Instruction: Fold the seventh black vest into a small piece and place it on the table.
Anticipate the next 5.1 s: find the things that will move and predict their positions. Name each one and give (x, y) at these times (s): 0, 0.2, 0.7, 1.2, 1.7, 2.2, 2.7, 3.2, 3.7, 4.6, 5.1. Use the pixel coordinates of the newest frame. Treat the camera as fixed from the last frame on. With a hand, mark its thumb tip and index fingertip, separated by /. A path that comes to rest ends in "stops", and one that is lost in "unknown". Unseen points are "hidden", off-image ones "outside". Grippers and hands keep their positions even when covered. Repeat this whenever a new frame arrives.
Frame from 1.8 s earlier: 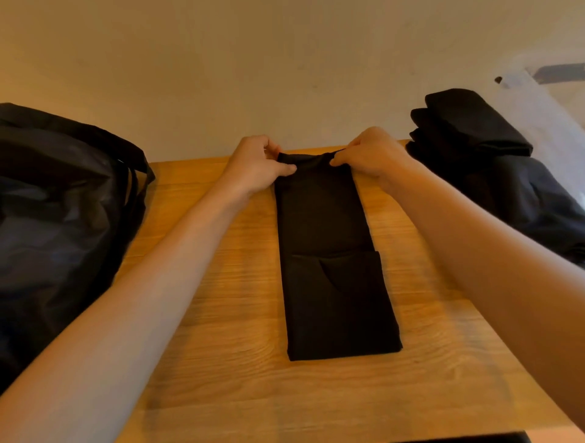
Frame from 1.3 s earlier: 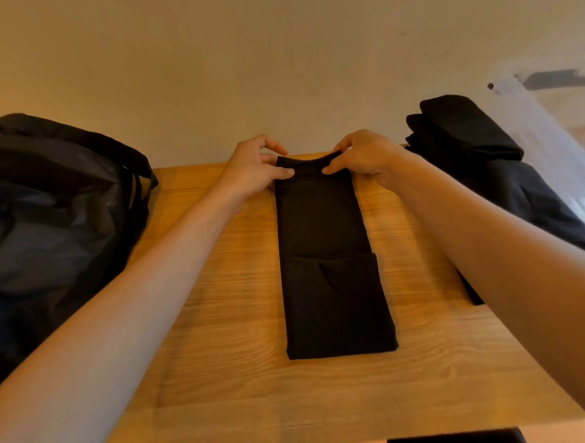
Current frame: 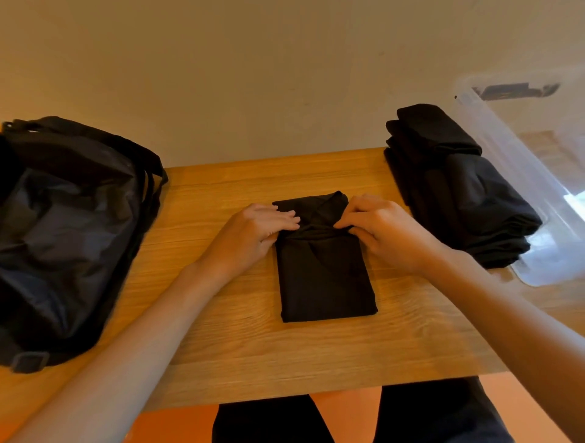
black vest: (323, 260) (322, 258) (320, 261) (321, 261) (323, 253) (316, 248) (318, 253) (314, 297) (314, 292) (305, 259) (300, 257)
left hand: (275, 234)/(296, 224) (271, 231)/(296, 219) (313, 232)/(299, 194) (309, 228)/(295, 190) (279, 222)/(266, 185) (318, 332)/(315, 260) (294, 310)/(298, 298) (310, 375)/(305, 347) (290, 335)/(295, 315) (276, 233)/(263, 218) (289, 266)/(266, 219)
right hand: (351, 230)/(335, 224) (356, 232)/(334, 225) (310, 217)/(316, 188) (312, 215)/(320, 182) (341, 205)/(338, 175) (322, 295)/(319, 242) (352, 316)/(339, 287) (373, 346)/(356, 325) (367, 320)/(354, 303) (321, 224)/(329, 217) (321, 248)/(328, 208)

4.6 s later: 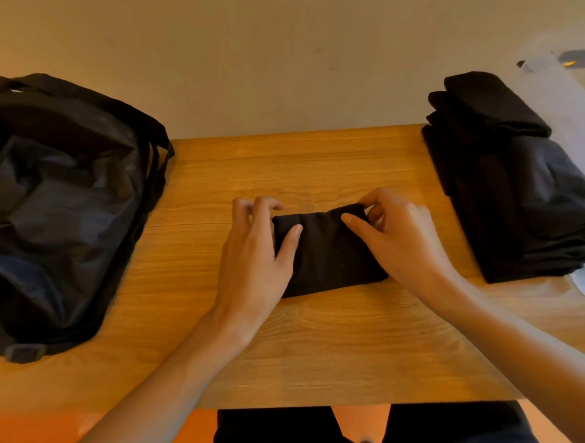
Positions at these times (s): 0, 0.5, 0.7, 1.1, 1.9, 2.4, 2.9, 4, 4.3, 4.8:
black vest: (327, 252) (322, 250) (327, 250) (316, 249) (367, 280) (374, 283) (380, 294) (538, 173) (530, 172) (543, 181)
left hand: (296, 222)/(281, 204) (310, 261)/(284, 205) (304, 253)/(273, 195) (313, 266)/(296, 209) (361, 324)/(377, 255) (351, 317)/(368, 269) (362, 334)/(371, 292) (492, 166)/(552, 140) (501, 151)/(565, 133) (498, 197)/(555, 148)
right hand: (348, 213)/(357, 206) (347, 243)/(356, 195) (367, 230)/(384, 184) (327, 248)/(328, 200) (375, 311)/(390, 253) (383, 334)/(385, 278) (403, 329)/(403, 297) (563, 196)/(580, 190) (579, 203)/(576, 181) (512, 241)/(567, 190)

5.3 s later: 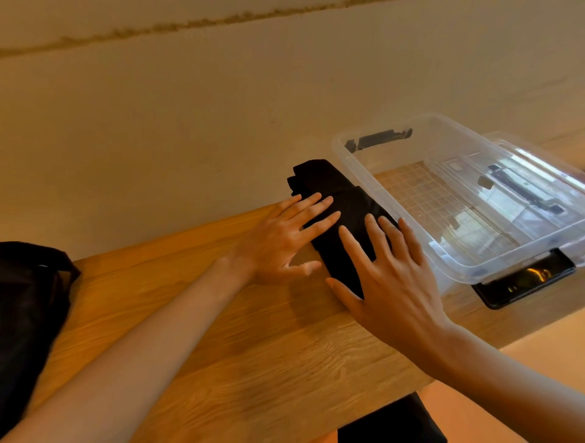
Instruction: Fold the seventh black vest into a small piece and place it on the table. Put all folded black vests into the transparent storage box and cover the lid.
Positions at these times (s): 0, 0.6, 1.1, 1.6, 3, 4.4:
stack of folded black vests: (346, 256) (346, 256) (346, 256) (346, 256) (346, 256) (359, 220)
left hand: (323, 257)/(336, 211) (197, 294)/(185, 249) outside outside (309, 209)/(293, 196) (358, 230)/(333, 237)
right hand: (332, 276)/(352, 229) (222, 271)/(248, 230) outside outside (326, 236)/(338, 211) (358, 236)/(358, 223)

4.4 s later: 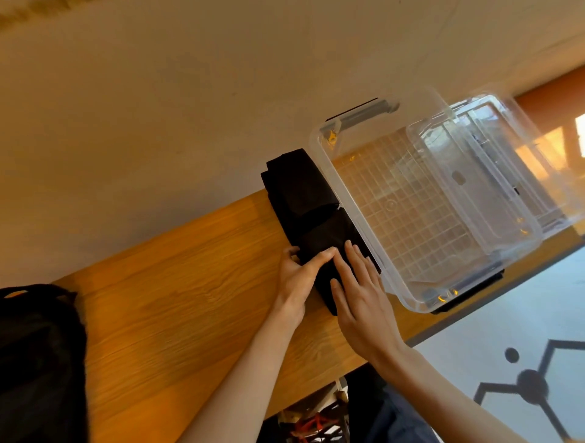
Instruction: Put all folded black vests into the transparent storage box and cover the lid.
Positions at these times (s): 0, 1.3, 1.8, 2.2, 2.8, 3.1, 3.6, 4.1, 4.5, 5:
stack of folded black vests: (335, 256) (413, 194) (404, 154) (396, 139) (402, 145) (410, 135) (416, 124) (411, 130) stops
stack of folded black vests: (297, 190) (297, 190) (297, 190) (297, 190) (297, 190) (297, 190) (297, 190) (297, 190) (303, 193) (304, 203)
left hand: (334, 253)/(311, 246) (429, 183)/(396, 154) (404, 146)/(373, 126) (397, 131)/(370, 121) (410, 140)/(374, 136) (424, 139)/(392, 131) (406, 111)/(387, 128) (278, 144)/(253, 136) (298, 179)/(282, 172) (299, 199)/(283, 184)
right hand: (334, 278)/(334, 247) (438, 179)/(422, 172) (424, 133)/(421, 140) (417, 120)/(413, 132) (433, 165)/(430, 163) (445, 153)/(440, 157) (424, 140)/(430, 127) (339, 145)/(342, 128) (312, 213)/(320, 196) (321, 215)/(339, 206)

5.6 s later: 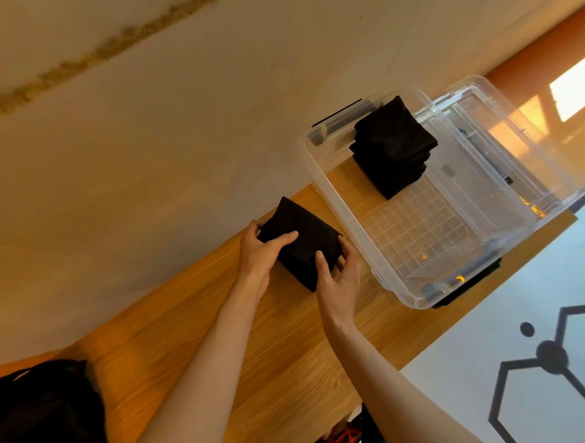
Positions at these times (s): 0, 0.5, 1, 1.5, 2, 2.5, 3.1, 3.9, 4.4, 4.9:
stack of folded black vests: (302, 241) (293, 268) (359, 224) (454, 190) (439, 200) (450, 196) (447, 206) (451, 201) stops
transparent box lid with handle: (487, 158) (487, 158) (487, 158) (487, 158) (487, 158) (487, 158) (487, 158) (495, 165) (495, 161) (564, 111)
left hand: (296, 235)/(278, 222) (286, 270)/(275, 238) (340, 224)/(360, 182) (458, 165)/(462, 146) (429, 176)/(420, 167) (437, 204)/(449, 177) (457, 194)/(438, 174) (581, 130)/(532, 127) (581, 122)/(541, 128) outside
right hand: (320, 251)/(340, 235) (315, 267)/(342, 237) (399, 247)/(411, 202) (482, 195)/(491, 193) (458, 208)/(481, 214) (449, 214)/(487, 190) (485, 181)/(488, 175) (559, 143)/(555, 141) (577, 146)/(568, 147) outside

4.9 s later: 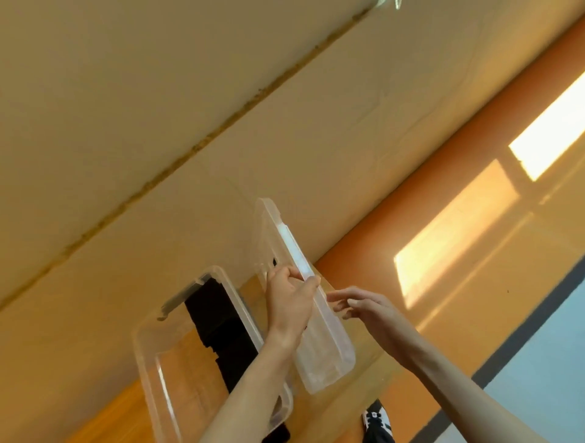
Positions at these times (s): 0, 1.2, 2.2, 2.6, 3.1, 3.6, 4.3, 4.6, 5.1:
transparent box lid with handle: (302, 297) (202, 371) (205, 367) (208, 363) stops
left hand: (319, 272)/(308, 279) (141, 435)/(113, 421) (168, 386)/(147, 363) (217, 370)/(181, 338) (223, 371)/(185, 338) (214, 367)/(183, 337) outside/(209, 423) outside/(211, 433) outside
right hand: (347, 300)/(326, 290) (238, 339)/(234, 310) (200, 317)/(201, 282) (155, 316)/(173, 287) (164, 314)/(173, 293) (157, 314)/(168, 289) outside/(237, 411) outside/(238, 419) outside/(245, 420)

